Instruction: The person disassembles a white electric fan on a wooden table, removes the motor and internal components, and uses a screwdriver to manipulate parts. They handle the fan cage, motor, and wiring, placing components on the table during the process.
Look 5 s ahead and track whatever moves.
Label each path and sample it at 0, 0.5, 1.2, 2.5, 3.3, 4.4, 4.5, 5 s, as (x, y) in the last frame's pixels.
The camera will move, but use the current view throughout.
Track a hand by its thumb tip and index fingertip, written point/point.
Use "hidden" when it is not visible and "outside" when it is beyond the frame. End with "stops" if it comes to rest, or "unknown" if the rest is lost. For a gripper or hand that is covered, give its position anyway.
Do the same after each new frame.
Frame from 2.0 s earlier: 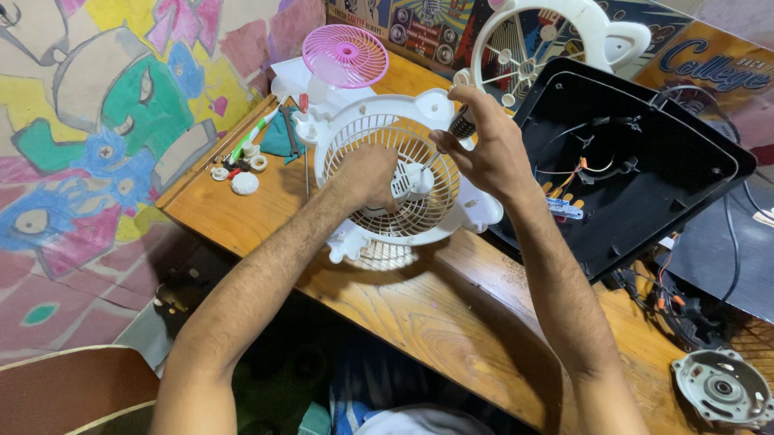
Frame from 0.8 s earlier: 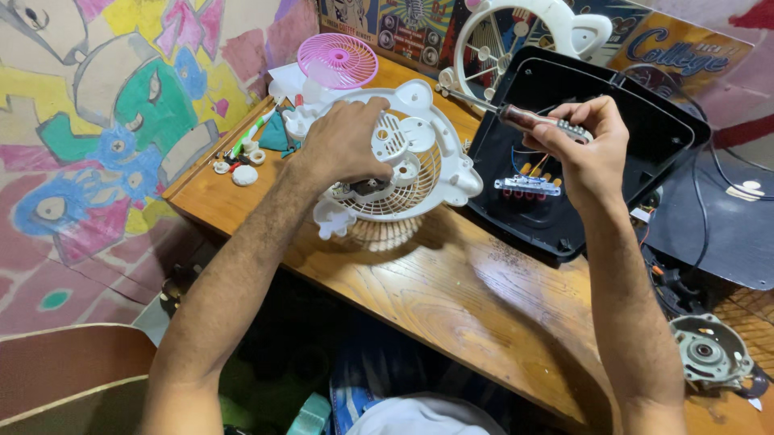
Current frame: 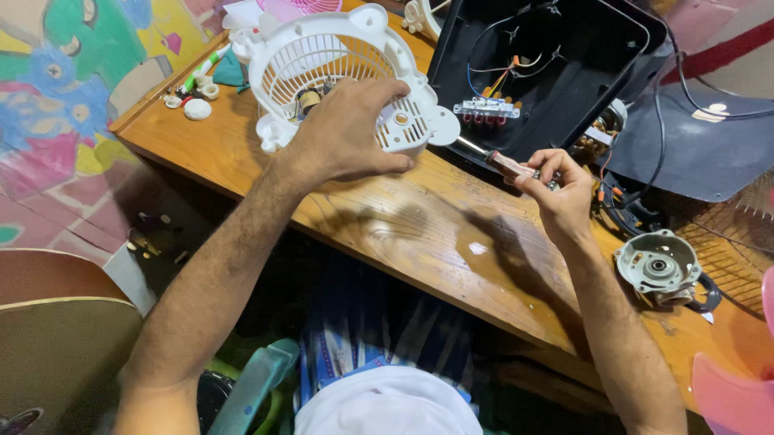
screwdriver with red and black handle: (505, 163) (486, 185) (509, 178) (503, 174) stops
white slotted plastic motor cover: (412, 124) (446, 152) (475, 163) (488, 184) (490, 185) (502, 146) (507, 146) (519, 161)
left hand: (408, 165)/(402, 92) (433, 183)/(438, 120) (457, 192)/(477, 131) (470, 204)/(497, 154) (473, 210)/(501, 157) (487, 178)/(499, 112) (493, 178)/(504, 112) (507, 191)/(522, 126)
right hand: (520, 182)/(543, 187) (486, 204)/(505, 209) (489, 206)/(493, 187) (532, 177)/(519, 185) (522, 179)/(529, 175) (543, 176)/(533, 170) (540, 175)/(529, 172) (545, 173)/(535, 175)

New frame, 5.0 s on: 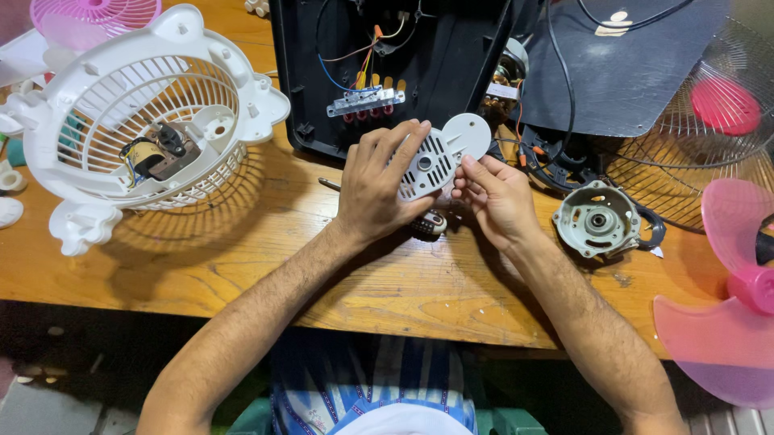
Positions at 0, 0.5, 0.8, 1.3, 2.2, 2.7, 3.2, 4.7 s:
white slotted plastic motor cover: (438, 157) (464, 150) (475, 144) (425, 160) (368, 176) (257, 102) outside outside
left hand: (435, 194)/(425, 124) (471, 166)/(460, 152) (477, 169)/(462, 159) (479, 159)/(471, 158) (437, 153)/(425, 143) (298, 120)/(273, 106) (115, 88)/(51, 70) outside
right hand: (470, 159)/(460, 163) (485, 156)/(476, 165) (488, 159)/(478, 163) (492, 160)/(477, 155) (450, 156)/(441, 156) (311, 110)/(301, 110) (78, 57)/(81, 61) outside

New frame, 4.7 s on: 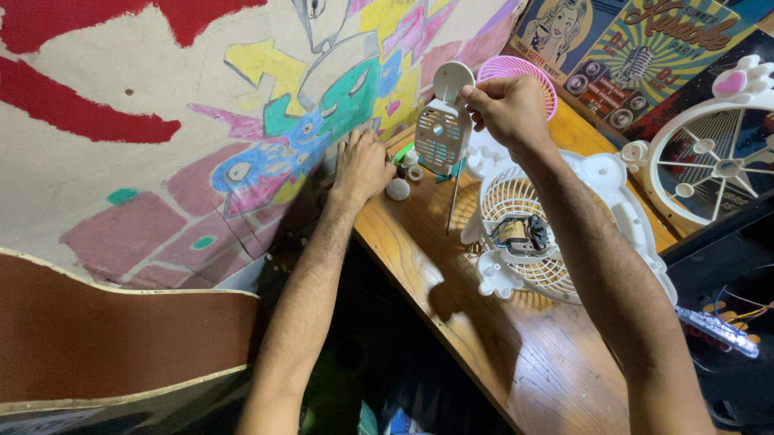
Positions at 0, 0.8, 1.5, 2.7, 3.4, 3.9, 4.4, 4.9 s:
white slotted plastic motor cover: (443, 121) (387, 118) (365, 121) (494, 129) (492, 149) stops
left hand: (388, 166)/(378, 155) (384, 129)/(368, 98) (364, 129)/(346, 102) (492, 124)/(486, 107) (484, 138)/(483, 125) (558, 207)/(560, 187) (626, 296)/(629, 274) (672, 395)/(671, 372)
right hand: (464, 89)/(462, 95) (426, 98)/(418, 104) (397, 161)/(395, 156) (562, 144)/(559, 139) (566, 176)/(565, 162) (583, 226)/(573, 216) (650, 310)/(639, 291) outside/(673, 413)

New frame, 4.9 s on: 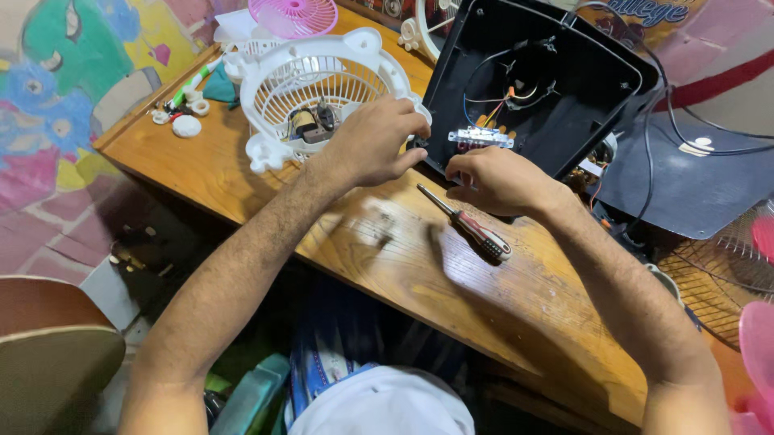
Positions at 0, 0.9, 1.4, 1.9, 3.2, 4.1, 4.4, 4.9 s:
screwdriver with red and black handle: (467, 225) (480, 128) (388, 50) (351, 49) (323, 43) (325, 37) (322, 38) (324, 46)
white fan cage with motor: (327, 103) (327, 103) (346, 90) (348, 95) (350, 103) (347, 103) (350, 98) (352, 97)
left hand: (424, 157)/(418, 139) (377, 79)/(375, 72) (324, 118)/(332, 77) (317, 126)/(328, 97) (323, 127)/(312, 102) (322, 132)/(307, 113) (325, 132)/(309, 103) (322, 132)/(312, 106)
right hand: (449, 197)/(450, 180) (499, 142)/(489, 122) (393, 53)/(397, 28) (347, 33)/(351, 13) (278, 6)/outside (296, 6)/outside (300, 10)/outside (304, 10)/outside

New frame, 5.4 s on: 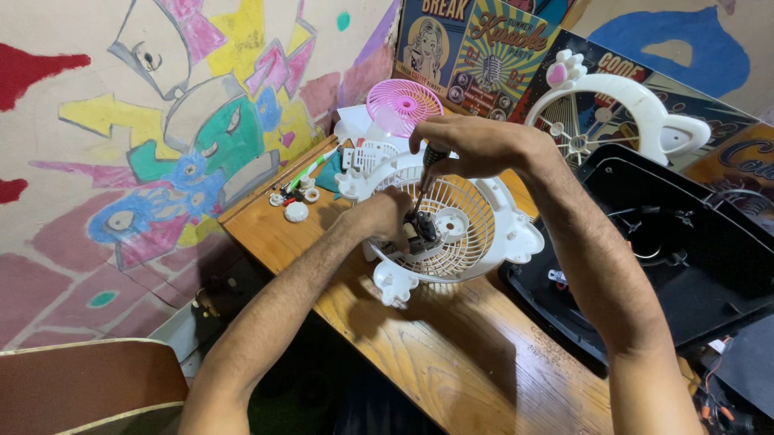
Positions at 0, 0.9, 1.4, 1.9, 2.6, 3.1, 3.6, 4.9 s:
left hand: (405, 254)/(396, 222) (407, 252)/(398, 223) (409, 254)/(400, 227) (407, 256)/(395, 228) (408, 252)/(396, 228) (407, 252)/(398, 227) (424, 228)/(412, 208) (416, 221)/(412, 205)
right hand: (429, 174)/(411, 150) (409, 158)/(433, 142) (416, 177)/(422, 137) (435, 185)/(415, 149) (427, 180)/(411, 144) (421, 159)/(426, 129) (419, 155)/(419, 123) (408, 158)/(424, 121)

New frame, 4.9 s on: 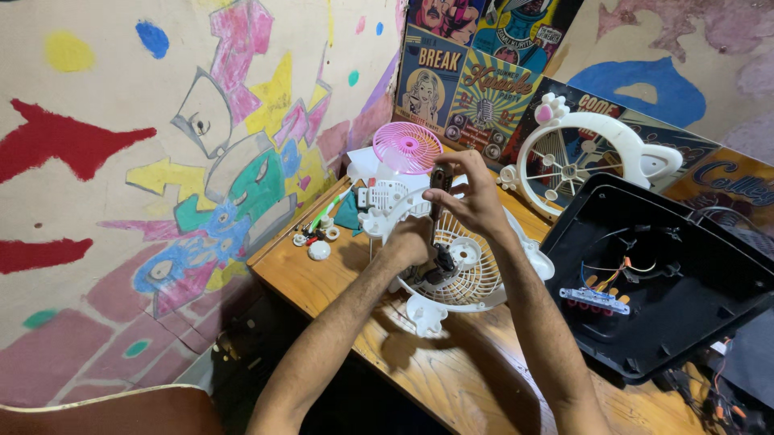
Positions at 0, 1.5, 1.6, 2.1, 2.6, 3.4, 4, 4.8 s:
right hand: (426, 195)/(438, 162) (453, 195)/(442, 158) (453, 194)/(447, 148) (446, 192)/(451, 164) (449, 191)/(438, 159) (422, 200)/(436, 161) (431, 195)/(438, 169) (424, 198)/(438, 162)

